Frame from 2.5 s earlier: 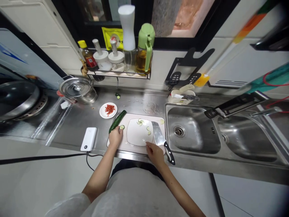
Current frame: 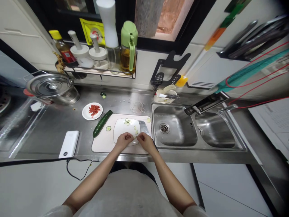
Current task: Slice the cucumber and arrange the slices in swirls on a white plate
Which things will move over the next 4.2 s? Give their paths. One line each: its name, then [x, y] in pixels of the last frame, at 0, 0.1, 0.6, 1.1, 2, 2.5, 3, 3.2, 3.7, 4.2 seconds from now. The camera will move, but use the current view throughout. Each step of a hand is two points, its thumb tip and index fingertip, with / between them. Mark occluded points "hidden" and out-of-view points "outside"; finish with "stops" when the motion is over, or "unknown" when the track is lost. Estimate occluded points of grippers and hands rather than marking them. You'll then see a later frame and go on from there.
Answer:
thin cucumber slice: [135, 137] [135, 135] [135, 128] stops
left hand: [134, 138]/[132, 138] [134, 136]/[132, 137] [133, 130]/[132, 131] [133, 130]/[132, 129] [135, 129]/[135, 129] [135, 129]/[135, 129] [135, 129]/[135, 129] [134, 129]/[135, 129] [135, 129]/[135, 129] [117, 125]/[117, 125]
right hand: [138, 137]/[139, 139] [138, 135]/[139, 137] [139, 128]/[138, 129] [138, 128]/[137, 128] [140, 129]/[140, 129] [141, 128]/[140, 129] [142, 129]/[141, 130] [142, 131]/[141, 131] [142, 129]/[141, 130] [142, 139]/[141, 138]

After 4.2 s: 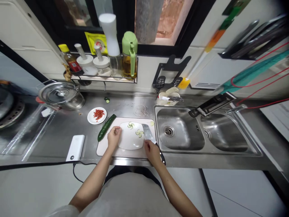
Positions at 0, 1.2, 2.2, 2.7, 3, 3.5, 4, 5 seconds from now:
thin cucumber slice: hidden [113, 132] [129, 148] [131, 144] [132, 144] [131, 144] [129, 143] [129, 142]
left hand: [121, 129]/[120, 128] [112, 135]/[112, 135] [129, 143]/[131, 152] [133, 145]/[130, 145] [132, 145]/[131, 143] [130, 146]/[132, 142] [127, 144]/[130, 141] [126, 142]/[131, 138]
right hand: [146, 143]/[144, 142] [134, 157]/[132, 157] [133, 147]/[132, 149] [133, 146]/[132, 148] [133, 145]/[133, 148] [133, 144]/[132, 147] [131, 143]/[131, 145] [132, 142]/[132, 144]

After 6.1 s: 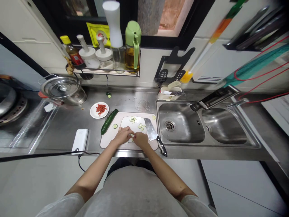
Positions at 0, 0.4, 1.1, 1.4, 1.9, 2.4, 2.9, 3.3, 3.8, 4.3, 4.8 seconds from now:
thin cucumber slice: [115, 126] [115, 126] [115, 126] [115, 126] [115, 126] [115, 126] [115, 126] [115, 126] [114, 126] [122, 131] [127, 134]
left hand: [131, 135]/[135, 134] [131, 135]/[134, 134] [131, 135]/[133, 134] [131, 135]/[133, 134] [131, 135]/[133, 134] [128, 132]/[129, 132] [113, 131]/[114, 129] [115, 128]/[113, 125] [114, 128]/[114, 126] [122, 131]/[119, 131] [124, 130]/[126, 138]
right hand: [135, 136]/[135, 137] [134, 136]/[135, 136] [134, 139]/[134, 138] [133, 139]/[133, 138] [133, 139]/[134, 138] [134, 137]/[133, 137] [141, 141]/[139, 140] [140, 146]/[138, 145] [138, 147]/[136, 146] [136, 138]/[134, 135] [131, 134]/[130, 134]

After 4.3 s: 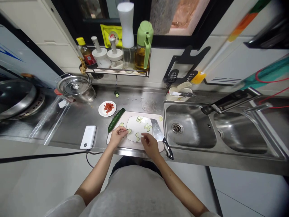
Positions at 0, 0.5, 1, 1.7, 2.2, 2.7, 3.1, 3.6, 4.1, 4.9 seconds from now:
thin cucumber slice: [129, 131] [134, 133] [137, 135] stops
left hand: [129, 131]/[126, 131] [131, 129]/[133, 137] [136, 135]/[134, 135] [139, 137]/[134, 135] [139, 137]/[137, 133] [137, 137]/[135, 136] [136, 137]/[135, 137] [136, 136]/[135, 136] [137, 136]/[137, 135] [137, 136]/[137, 134]

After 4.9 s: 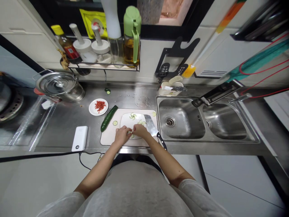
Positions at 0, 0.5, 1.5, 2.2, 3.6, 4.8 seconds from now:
left hand: [131, 133]/[132, 131] [131, 133]/[131, 131] [131, 133]/[130, 130] [131, 133]/[130, 131] [115, 137]/[114, 137] [115, 125]/[114, 123]
right hand: [134, 132]/[134, 131] [136, 132]/[137, 132] [135, 131]/[137, 131] [135, 135]/[136, 135] [192, 139]/[191, 140] [184, 134]/[185, 137]

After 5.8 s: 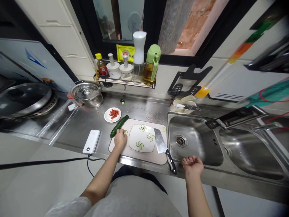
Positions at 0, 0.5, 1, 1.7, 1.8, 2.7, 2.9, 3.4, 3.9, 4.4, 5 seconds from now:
thin cucumber slice: [126, 132] [125, 133] [126, 134] [142, 148] [141, 151] [137, 140] [135, 136] [134, 134] stops
left hand: [124, 134]/[124, 132] [123, 134]/[125, 133] [124, 135]/[125, 134] [142, 149]/[139, 148] [143, 153]/[139, 152] [138, 138]/[135, 139] [136, 137]/[133, 136] [133, 134]/[132, 133] [132, 133]/[132, 132] [132, 133]/[132, 129] [132, 133]/[132, 129]

